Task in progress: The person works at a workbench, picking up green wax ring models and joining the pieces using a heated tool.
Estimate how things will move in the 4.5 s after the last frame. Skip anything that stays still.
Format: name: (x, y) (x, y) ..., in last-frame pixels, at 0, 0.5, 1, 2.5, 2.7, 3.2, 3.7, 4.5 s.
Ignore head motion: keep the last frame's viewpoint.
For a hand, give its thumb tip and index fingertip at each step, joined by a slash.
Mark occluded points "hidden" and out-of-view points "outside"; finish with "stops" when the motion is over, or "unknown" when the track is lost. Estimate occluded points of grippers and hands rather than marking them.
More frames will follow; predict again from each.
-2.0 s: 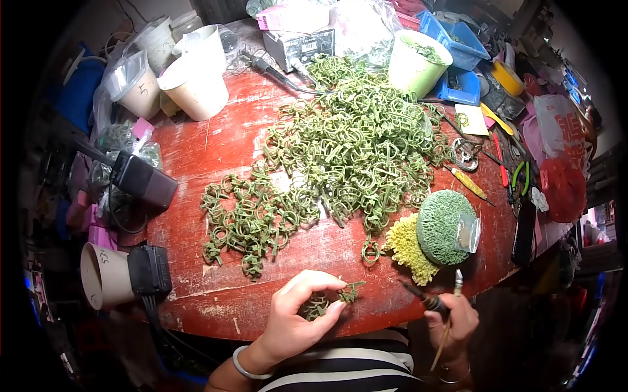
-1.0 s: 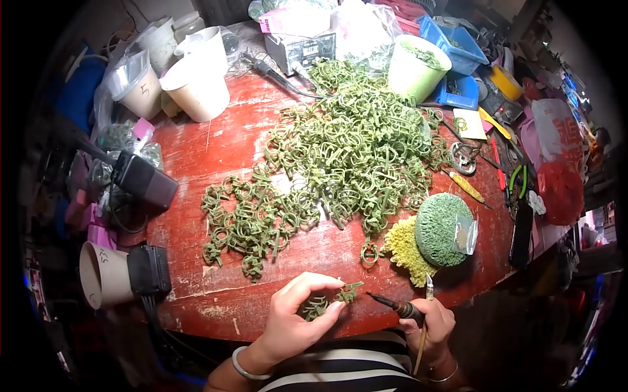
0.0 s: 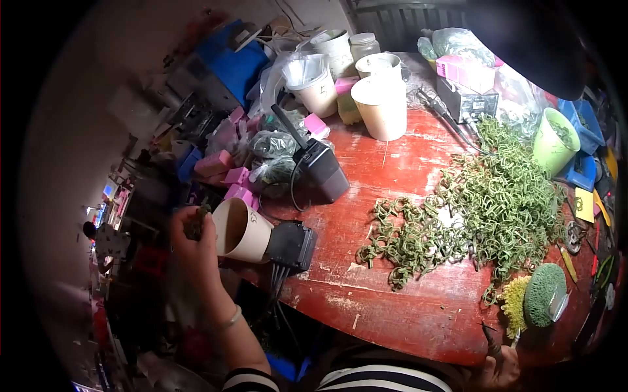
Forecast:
black soldering iron: (493, 345) (490, 346) (491, 347) (471, 333) (480, 327) (477, 331) (516, 344) (475, 350)
wooden-handled craft knife: (508, 357) (497, 370) (498, 371) (483, 355) (488, 355) (489, 356) (517, 376) (488, 372)
left hand: (207, 216)/(198, 211) (366, 256)/(370, 242) (439, 274)/(435, 268) (450, 336)/(457, 314) (447, 336)/(460, 314) (445, 336)/(457, 321) (444, 328)/(454, 313) (442, 325)/(452, 310)
right hand: (487, 353)/(494, 347) (482, 355)/(495, 351) (483, 354)/(496, 351) (458, 344)/(475, 335) (467, 336)/(484, 331) (469, 339)/(484, 332) (510, 354)/(523, 351) (467, 359)/(484, 352)

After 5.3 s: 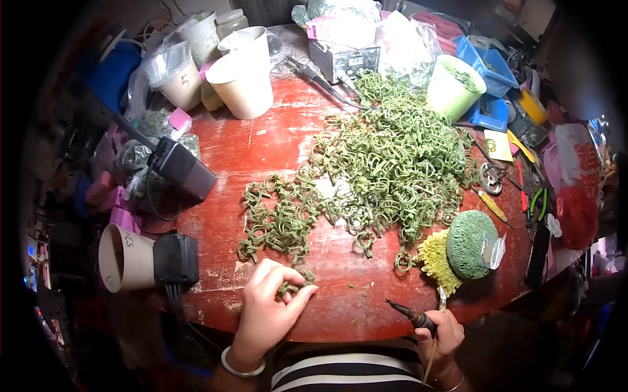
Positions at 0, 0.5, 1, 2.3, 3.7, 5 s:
bunch of green wax rings: (292, 285) (326, 297) (326, 296) (305, 301) (308, 292) (310, 295)
left hand: (311, 289)/(300, 284) (341, 306)/(329, 288) (338, 304)/(337, 280) (316, 308)/(314, 280) (329, 299)/(321, 275) (324, 299)/(321, 279)

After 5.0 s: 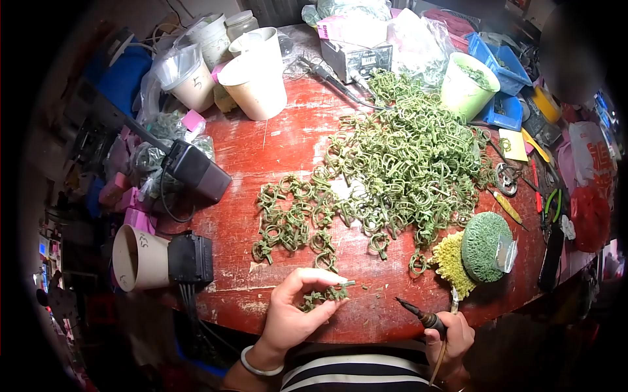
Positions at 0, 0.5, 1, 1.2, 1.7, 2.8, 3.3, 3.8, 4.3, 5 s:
black soldering iron: (427, 318) (426, 318) (427, 318) (426, 318) (403, 302) (402, 297) (427, 318) (480, 304) (408, 265) (407, 269)
wooden-handled craft knife: (446, 339) (446, 339) (446, 339) (446, 340) (428, 328) (428, 326) (449, 337) (492, 339) (432, 301) (431, 300)
bunch of green wax rings: (324, 297) (323, 297) (285, 281) (305, 287) (375, 302) (360, 317) (348, 310) (345, 306) (333, 313) (235, 291)
left hand: (337, 301)/(335, 280) (335, 300)/(335, 279) (314, 281)/(305, 263) (324, 279)/(322, 269) (369, 317)/(370, 309) (367, 323)/(370, 307) (355, 310)/(357, 295) (351, 306)/(353, 293) (335, 313)/(347, 285) (243, 293)/(234, 281)
right hand: (420, 330)/(436, 319) (420, 329)/(435, 317) (420, 328)/(435, 319) (419, 330)/(435, 318) (390, 320)/(406, 306) (393, 315)/(404, 304) (420, 326)/(429, 318) (477, 317)/(490, 314) (427, 289)/(426, 269) (420, 285)/(425, 277)

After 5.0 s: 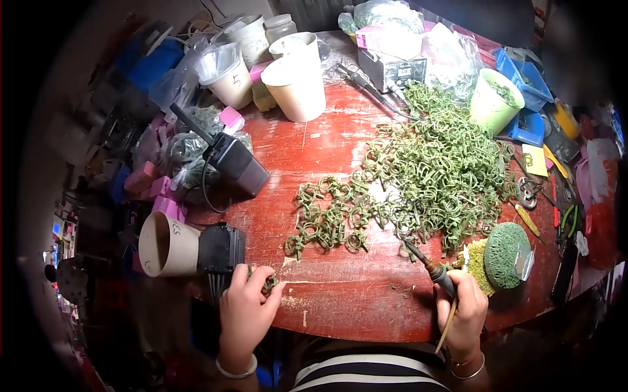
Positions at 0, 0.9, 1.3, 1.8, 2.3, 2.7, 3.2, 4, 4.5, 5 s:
black soldering iron: (435, 271) (432, 301) (434, 310) (427, 303) (428, 306) (502, 307) (430, 311) (425, 302) stops
wooden-handled craft knife: (454, 302) (457, 327) (456, 328) (450, 326) (452, 328) (509, 341) (453, 329) (446, 325) stops
green wax ring models: hidden hidden (397, 310) (397, 317) (387, 311) hidden hidden (370, 320) stops
left hand: (275, 286)/(267, 274) (332, 313)/(321, 285) (400, 319)/(407, 297) (398, 326)/(411, 305) (395, 321)/(401, 298) (359, 268)/(355, 248) (398, 315)/(396, 307) (400, 321)/(401, 299) (396, 320)/(404, 303) (395, 320)/(402, 303)
right hand: (445, 287)/(451, 280) (423, 317)/(436, 306) (426, 323)/(436, 308) (419, 318)/(430, 306) (426, 323)/(434, 310) (497, 320)/(509, 319) (434, 327)/(439, 309) (419, 316)/(430, 307) stops

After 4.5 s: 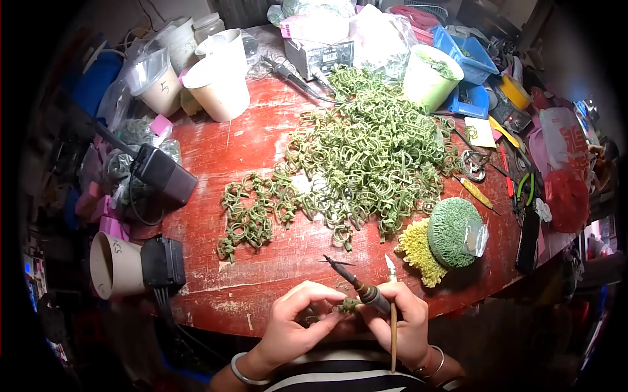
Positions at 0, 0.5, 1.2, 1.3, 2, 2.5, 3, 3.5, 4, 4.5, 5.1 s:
black soldering iron: (364, 291) (367, 290) (369, 300) (384, 300) (371, 284) (383, 288) (378, 286) (423, 316) (418, 326) (400, 328) (414, 336)
wooden-handled craft knife: (394, 314) (395, 313) (398, 317) (407, 317) (400, 311) (406, 313) (403, 311) (430, 311) (430, 315) (423, 322) (429, 325)
green wax ring models: (314, 318) (313, 315) (337, 319) (333, 312) (328, 303) (324, 307) (323, 307) (315, 297) (326, 302) (331, 307) (335, 307)
green wax ring model: (342, 237) (342, 237) (342, 237) (342, 237) (352, 289) (354, 299) (353, 303) (338, 292) (350, 292) stops
left hand: (339, 315)/(342, 297) (337, 315)/(340, 297) (360, 331)/(359, 304) (362, 324)/(362, 302) (348, 298)/(345, 292) (350, 311)/(346, 285) (344, 311)/(348, 293) (335, 301)/(331, 280) (349, 307)/(346, 288) stops
right hand: (362, 307)/(371, 295) (363, 306)/(372, 294) (361, 312)/(373, 301) (362, 316)/(378, 304) (369, 305)/(382, 289) (369, 302)/(382, 293) (369, 302)/(380, 291) (384, 314)/(400, 283) (386, 313)/(378, 305) (373, 316)/(371, 302) (376, 319)/(375, 305)

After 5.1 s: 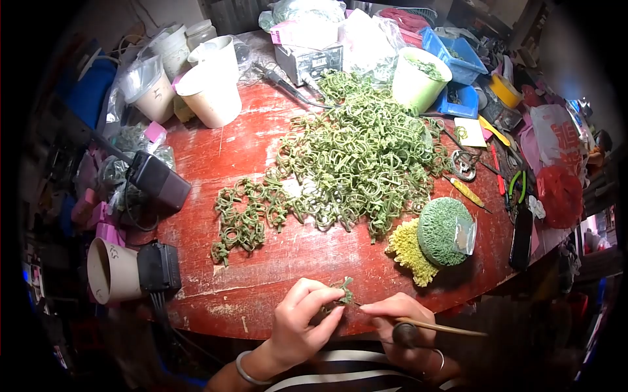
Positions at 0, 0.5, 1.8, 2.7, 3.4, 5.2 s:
black soldering iron: (405, 334) (396, 324) (397, 323) (400, 324) (393, 321) (385, 311)
right hand: (367, 318)/(365, 304) (368, 314)/(366, 304) (371, 312)/(364, 305) (369, 313)/(364, 305) (368, 310)/(362, 303) (383, 322)/(396, 308)

